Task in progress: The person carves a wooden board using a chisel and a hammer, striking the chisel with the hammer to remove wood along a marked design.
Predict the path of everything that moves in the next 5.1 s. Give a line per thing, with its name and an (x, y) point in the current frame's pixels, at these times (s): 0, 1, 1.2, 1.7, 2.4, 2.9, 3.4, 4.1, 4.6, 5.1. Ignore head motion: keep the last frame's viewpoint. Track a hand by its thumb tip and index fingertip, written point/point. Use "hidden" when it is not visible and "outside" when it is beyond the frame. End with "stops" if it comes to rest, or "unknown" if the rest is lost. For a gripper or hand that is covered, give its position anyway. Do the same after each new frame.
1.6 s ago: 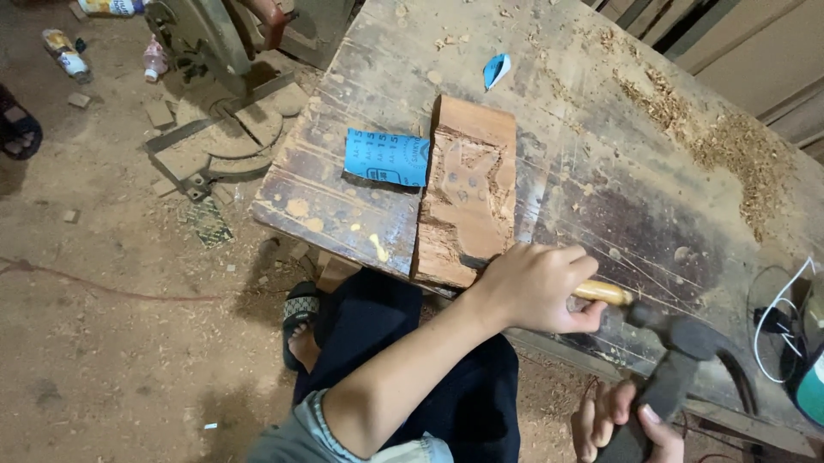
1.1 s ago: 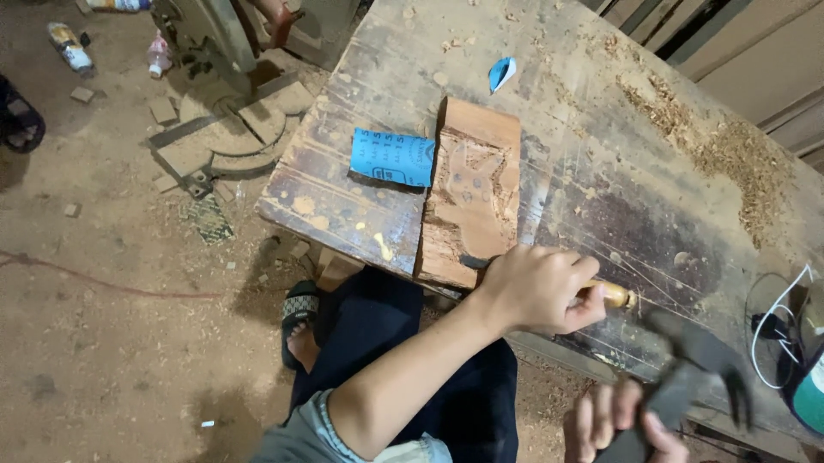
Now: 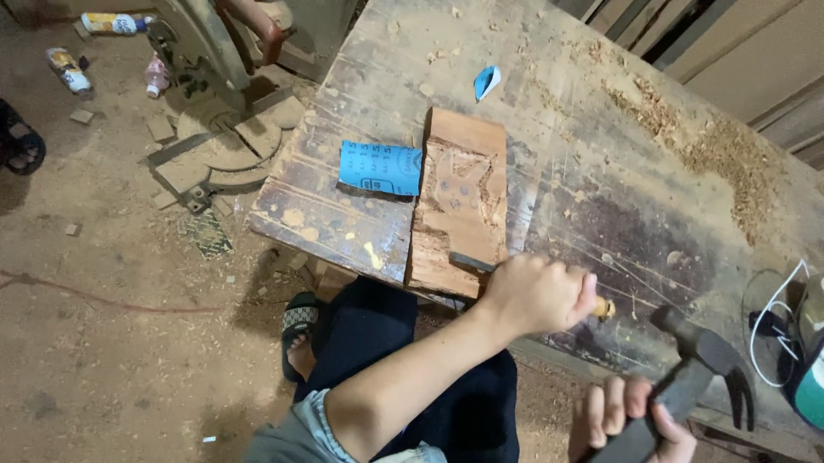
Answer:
chisel with yellow wooden handle: (547, 289) (554, 288) (560, 294) (564, 281) (548, 271) (571, 289) (560, 282) (545, 276) (541, 274) (533, 271)
dark claw hammer: (675, 396) (702, 394) (663, 375) (658, 386) (670, 385) (678, 374) (662, 373) (671, 378) (636, 373) (657, 382)
left hand: (590, 279)/(556, 306) (582, 308)/(560, 287) (584, 313)/(573, 295) (588, 300)/(578, 275) (583, 285)/(554, 287) (595, 301)/(591, 286) (591, 289)/(576, 292) (580, 261)/(559, 275) (577, 253)/(552, 275) (575, 244)/(547, 268)
right hand: (657, 416)/(634, 417) (681, 412)/(654, 416) (645, 404)/(622, 405) (638, 418)/(621, 415) (649, 407)/(632, 399) (662, 407)/(642, 403) (644, 406)/(624, 405) (650, 403)/(643, 402) (619, 397)/(604, 399) (639, 399)/(619, 396)

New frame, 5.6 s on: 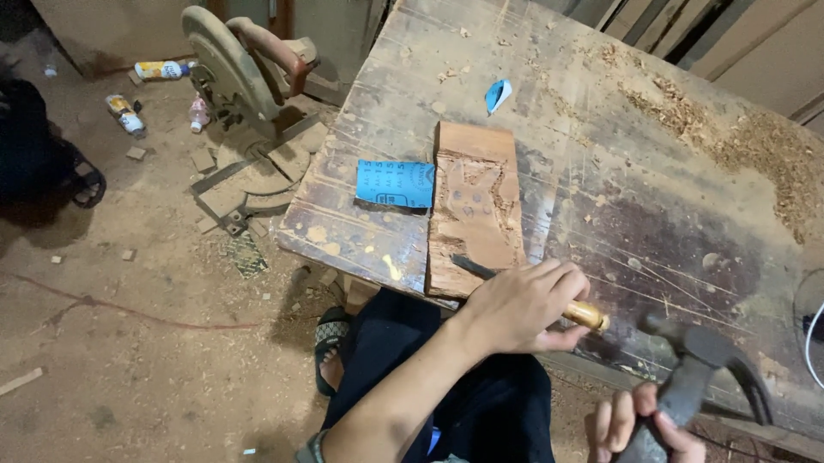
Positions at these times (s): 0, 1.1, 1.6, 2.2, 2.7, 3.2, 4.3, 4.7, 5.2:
chisel with yellow wooden handle: (547, 298) (554, 300) (559, 283) (562, 300) (561, 289) (562, 283) (547, 274) (545, 283) (559, 282)
dark claw hammer: (680, 396) (720, 408) (732, 405) (722, 391) (701, 385) (674, 376) (681, 380) (685, 373) (680, 369)
left hand: (588, 328)/(573, 302) (592, 336)/(588, 302) (596, 308)/(600, 281) (588, 326)/(600, 295) (587, 310)/(592, 284) (591, 301)/(593, 278) (587, 292)/(574, 275) (593, 307)/(591, 298) (588, 311)/(598, 284)
right hand: (660, 422)/(642, 416) (673, 442)/(652, 438) (676, 444)/(659, 441) (665, 426)/(652, 426) (678, 432)/(660, 427) (659, 418)/(641, 416) (665, 395)/(645, 388) (674, 398)/(656, 394) (662, 407)/(641, 405)

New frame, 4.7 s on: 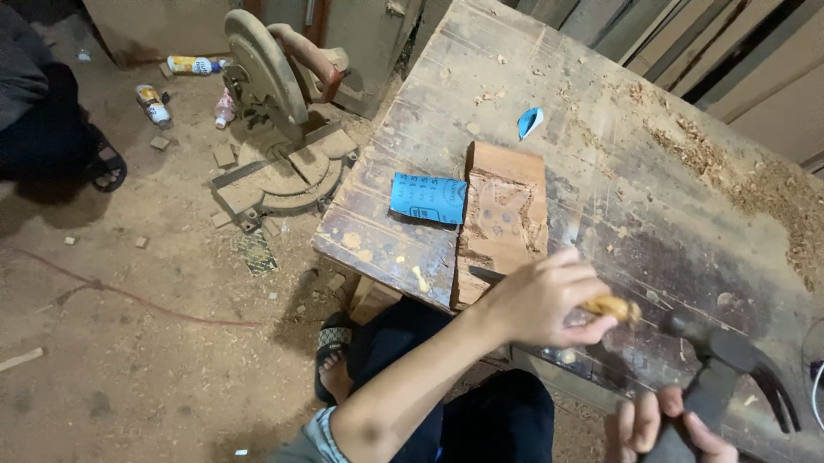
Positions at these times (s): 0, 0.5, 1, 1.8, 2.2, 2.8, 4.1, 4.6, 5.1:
chisel with yellow wooden handle: (569, 297) (583, 297) (578, 292) (571, 290) (570, 286) (566, 286) (558, 295) (572, 292) (549, 283)
dark claw hammer: (703, 396) (699, 392) (683, 388) (686, 401) (687, 394) (696, 397) (679, 383) (691, 385) (702, 388)
left hand: (616, 324)/(613, 316) (612, 327)/(622, 302) (610, 321)/(615, 297) (609, 315)/(607, 292) (609, 309)/(608, 286) (606, 307)/(605, 292) (598, 320)/(585, 313) (607, 322)/(611, 299) (596, 303)/(574, 302)
right hand: (691, 421)/(672, 415) (679, 427)/(658, 425) (662, 422)/(642, 420) (665, 424)/(643, 420) (667, 412)/(652, 413) (669, 417)/(654, 412) (666, 411)/(647, 411) unknown

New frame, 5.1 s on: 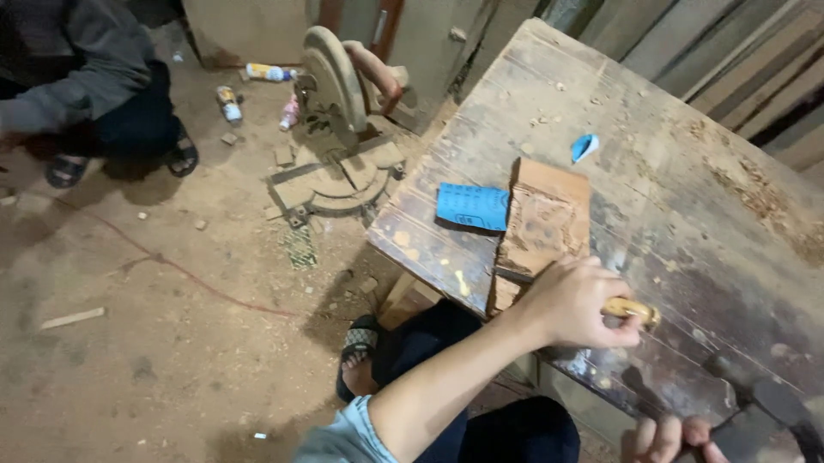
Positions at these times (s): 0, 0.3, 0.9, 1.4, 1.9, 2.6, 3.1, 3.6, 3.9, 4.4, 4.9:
chisel with yellow wooden handle: (590, 300) (602, 314) (591, 302) (591, 304) (585, 293) (580, 289) (578, 288) (575, 287) (572, 284) (567, 280) (566, 287)
dark claw hammer: (749, 431) (763, 435) (755, 446) (718, 416) (686, 416) (691, 426) (670, 413) (691, 438) (674, 418) (698, 429) (683, 405)
left hand: (638, 323)/(614, 322) (638, 343)/(640, 341) (618, 326)/(605, 326) (626, 330)/(610, 330) (617, 320)/(606, 317) (610, 312)/(591, 308) (610, 313)/(588, 306) (607, 308)/(587, 305) (606, 305)/(586, 304) (604, 300)/(586, 300) (606, 313)/(598, 300)
right hand: (710, 445)/(695, 443) (735, 450)/(715, 438) (722, 458)/(705, 442) (704, 445)/(682, 440) (669, 431)/(655, 426) (691, 429)/(672, 422) (658, 418)/(641, 416) (696, 432)/(670, 423) (673, 407)/(651, 405) (704, 420)/(680, 417) (682, 400)/(658, 398)

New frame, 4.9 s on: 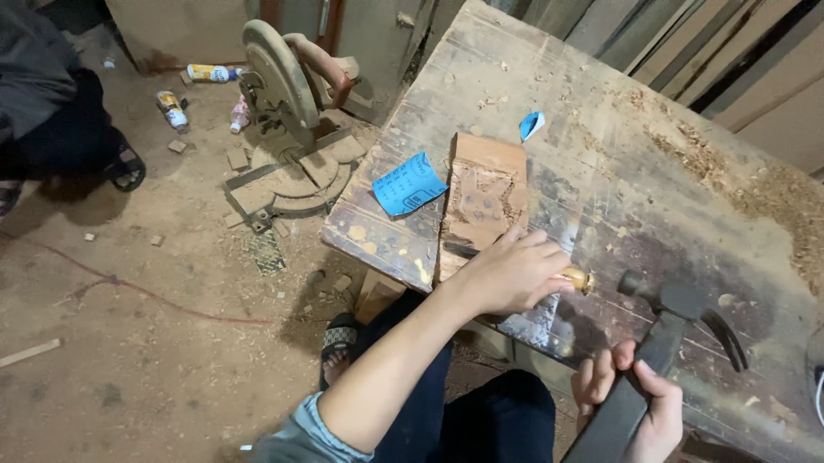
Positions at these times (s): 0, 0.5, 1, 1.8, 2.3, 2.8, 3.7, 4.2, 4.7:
dark claw hammer: (644, 370) (659, 378) (641, 365) (659, 377) (658, 375) (664, 379) (637, 368) (680, 390) (641, 373)
right hand: (643, 365)/(621, 366) (658, 379)/(636, 374) (627, 376)/(612, 382) (646, 392)/(628, 388) (643, 387)/(625, 388) (651, 390)/(634, 389) (623, 384)/(606, 386) (684, 389)/(663, 378) (630, 386)/(616, 388)

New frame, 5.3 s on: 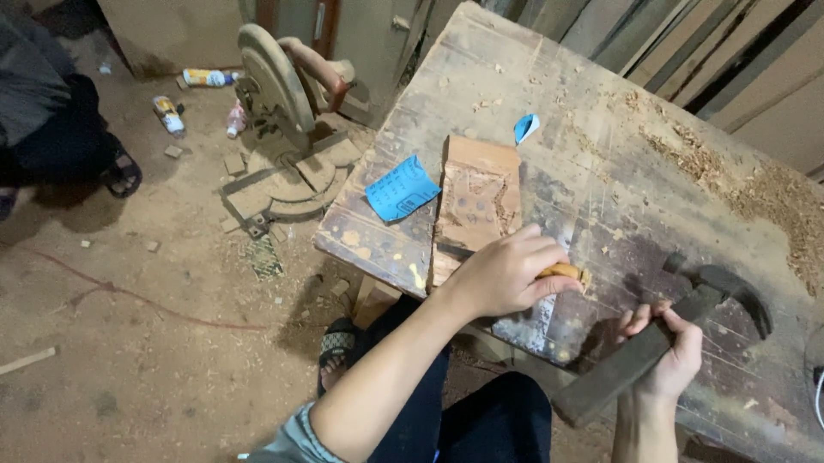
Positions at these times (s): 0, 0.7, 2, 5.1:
chisel with yellow wooden handle: (525, 265) (509, 267) (449, 276) (443, 302)
dark claw hammer: (646, 347) (627, 335) outside outside
carved wooden board: (478, 216) (478, 216) (510, 243) (510, 227)
left hand: (574, 289)/(562, 277) (561, 310)/(541, 273) (520, 294)/(499, 231) (443, 304)/(499, 279)
right hand: (670, 314)/(659, 312) (630, 309)/(624, 313) outside outside

